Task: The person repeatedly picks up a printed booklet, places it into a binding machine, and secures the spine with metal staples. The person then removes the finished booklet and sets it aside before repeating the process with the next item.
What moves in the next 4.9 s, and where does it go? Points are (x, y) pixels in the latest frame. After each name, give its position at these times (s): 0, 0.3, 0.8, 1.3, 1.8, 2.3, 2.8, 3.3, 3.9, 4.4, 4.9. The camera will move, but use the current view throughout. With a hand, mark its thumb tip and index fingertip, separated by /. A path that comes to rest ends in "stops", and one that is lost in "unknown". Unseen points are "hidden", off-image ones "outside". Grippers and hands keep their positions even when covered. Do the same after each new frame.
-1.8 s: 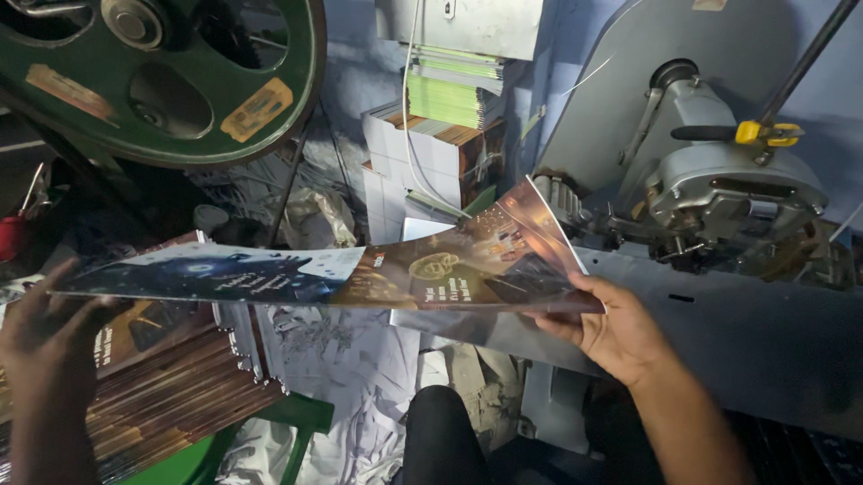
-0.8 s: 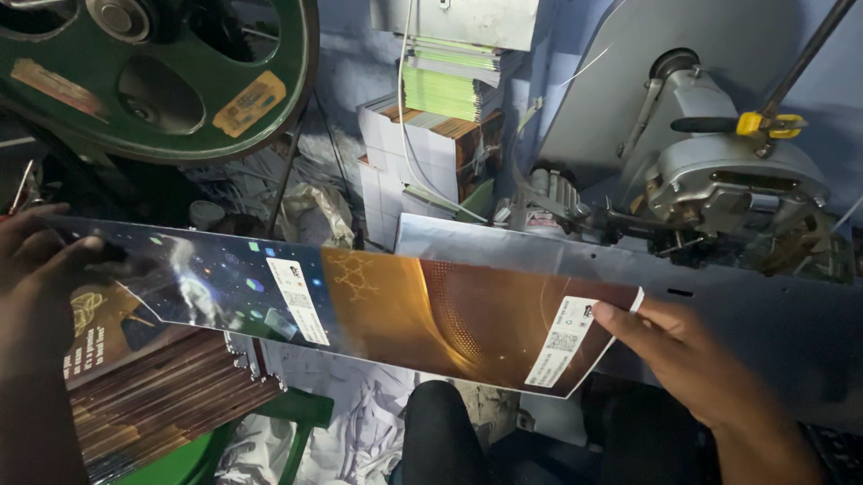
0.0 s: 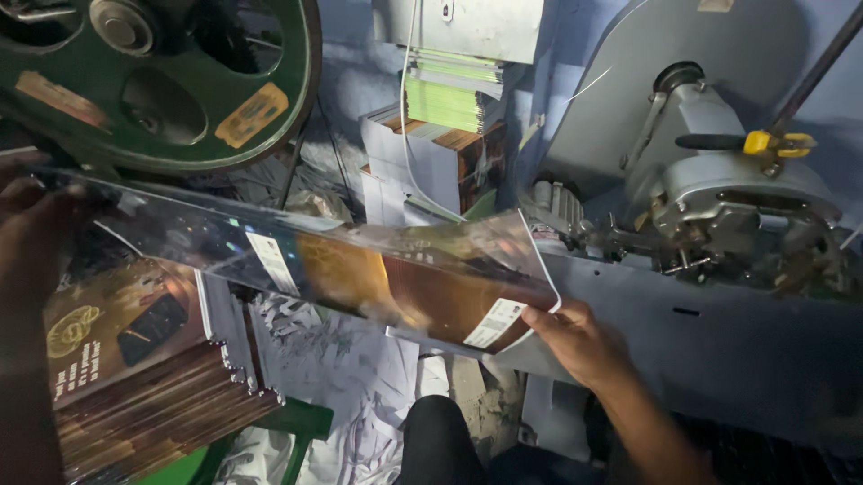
glossy blue and brown booklet: (313, 269) (335, 248) (380, 273) (424, 297) (469, 307) (497, 310) (513, 314) (513, 318) (540, 326) (567, 330) (578, 334)
left hand: (74, 197)/(64, 176) (127, 145)/(104, 113) (238, 197)/(228, 175) (295, 227)/(289, 215) (337, 240)/(336, 209) (356, 246)/(358, 216) (370, 245)/(374, 212) (371, 249)/(373, 218) (392, 256)/(393, 224) (416, 261)/(417, 230) (423, 263)/(425, 231)
right hand: (530, 314)/(514, 311) (535, 288)/(519, 288) (550, 276)/(543, 287) (587, 290)/(600, 325) (648, 300)/(656, 346) (673, 302)/(722, 277) (694, 314)/(722, 285) (697, 319)/(722, 290) (739, 325)/(762, 307) (771, 334)/(798, 303) (778, 329)/(807, 298)

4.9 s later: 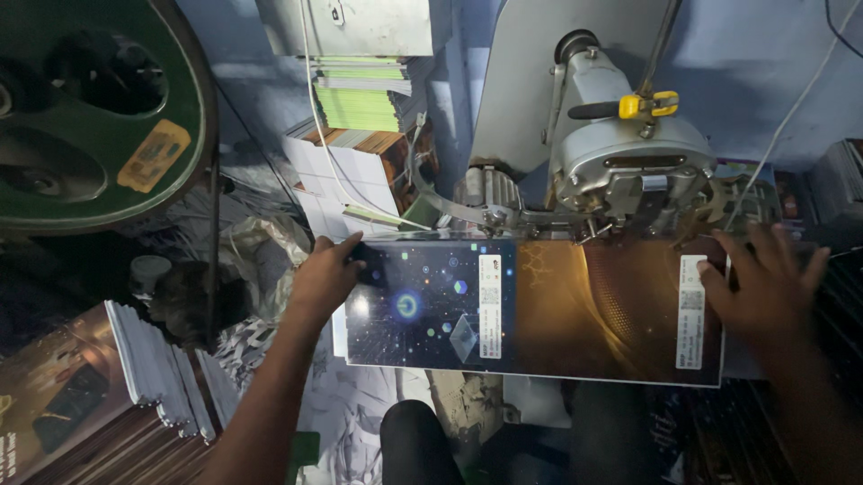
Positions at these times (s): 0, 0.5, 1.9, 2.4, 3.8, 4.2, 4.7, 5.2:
glossy blue and brown booklet: (526, 307) (545, 309) (600, 313) (637, 311) (680, 310) (706, 307) (711, 308) (730, 312)
left hand: (362, 266)/(359, 233) (378, 267)/(369, 228) (423, 279)/(411, 252) (452, 276)/(450, 253) (491, 290)/(494, 262) (518, 295)/(521, 255) (522, 295)/(525, 256) (549, 296)/(553, 256)
right hand: (704, 267)/(726, 233) (637, 264)/(649, 235) (658, 265)/(680, 241) (644, 264)/(660, 240) (623, 267)/(642, 234) (651, 264)/(674, 231) (656, 266)/(678, 236) (617, 270)/(633, 240)

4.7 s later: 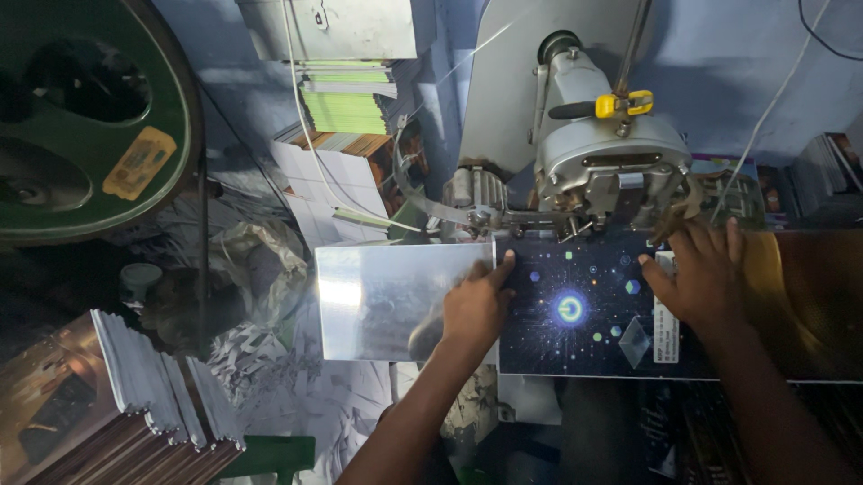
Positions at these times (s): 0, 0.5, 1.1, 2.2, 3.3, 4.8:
glossy blue and brown booklet: (696, 304) (715, 307) (747, 306) (788, 311) outside outside
left hand: (510, 295)/(512, 256) (537, 295)/(540, 255) (540, 312)/(557, 274) (562, 333)/(559, 280) (558, 339)/(559, 284) (554, 342)/(563, 281)
right hand: (642, 263)/(664, 233) (604, 268)/(620, 237) (638, 267)/(655, 236) (770, 293)/(744, 235) outside outside

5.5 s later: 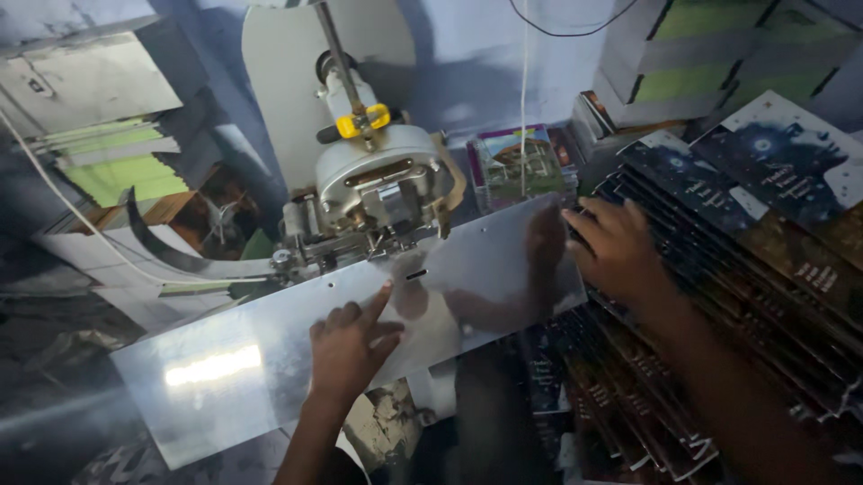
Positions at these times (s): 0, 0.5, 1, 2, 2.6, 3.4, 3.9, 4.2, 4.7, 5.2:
left hand: (398, 340)/(392, 291) (353, 332)/(341, 330) (291, 346)/(279, 320) outside outside outside outside outside outside outside
right hand: (572, 247)/(570, 213) (464, 279)/(453, 254) (331, 327)/(303, 307) (213, 348)/(201, 308) (221, 346)/(210, 304) (218, 348)/(206, 304) (214, 361)/(191, 323) outside/(61, 457) outside (126, 468)/(121, 425)

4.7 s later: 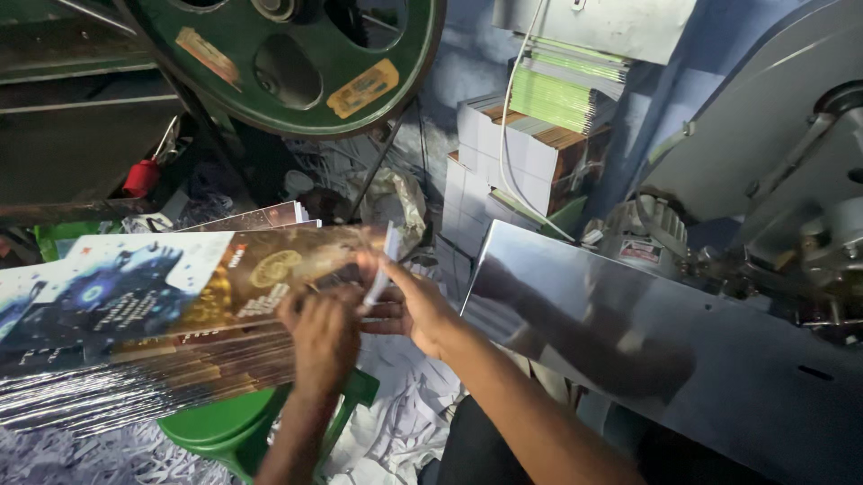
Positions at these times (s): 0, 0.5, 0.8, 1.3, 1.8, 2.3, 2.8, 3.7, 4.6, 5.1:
glossy blue and brown booklet: (196, 294) (276, 290) (297, 289) (305, 291) (306, 290) (304, 290) (334, 281) (421, 284) (431, 236) (454, 242)
left hand: (351, 303)/(356, 293) (401, 303)/(402, 294) (388, 227)/(376, 210) (394, 233)/(382, 225) (390, 233)/(376, 227) (373, 227)/(358, 224) (391, 218)/(372, 208) (291, 216)/(279, 228) (199, 250)/(189, 226) (216, 177)/(196, 153)
right hand: (389, 262)/(368, 270) (443, 307)/(450, 276) (469, 306)/(474, 272) (477, 306)/(479, 272) (478, 304)/(483, 270) (470, 313)/(458, 311) (520, 301)/(508, 290) (638, 315)/(618, 310) (680, 279)/(655, 274) (736, 289)/(688, 316)

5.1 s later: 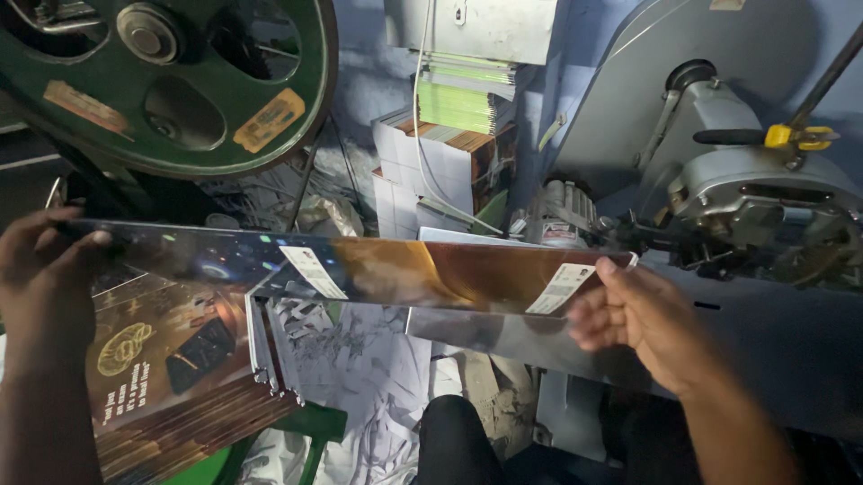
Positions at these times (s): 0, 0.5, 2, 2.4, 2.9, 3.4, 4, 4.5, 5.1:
glossy blue and brown booklet: (344, 272) (355, 280) (391, 264) (430, 291) (470, 307) (499, 318) (523, 327) (523, 326) (559, 334)
left hand: (102, 243)/(73, 221) (124, 210)/(105, 191) (256, 182)/(250, 165) (306, 216)/(305, 197) (341, 241)/(341, 221) (362, 251)/(365, 231) (383, 257)/(385, 235) (382, 258)/(381, 232) (411, 262)/(404, 242)
right hand: (614, 265)/(586, 295) (623, 291)/(602, 299) (571, 276)/(556, 277) (608, 279)/(609, 315) (659, 286)/(666, 324) (693, 306)/(719, 327) (719, 318)/(725, 286) (721, 318)/(727, 290) (765, 325)/(780, 301)

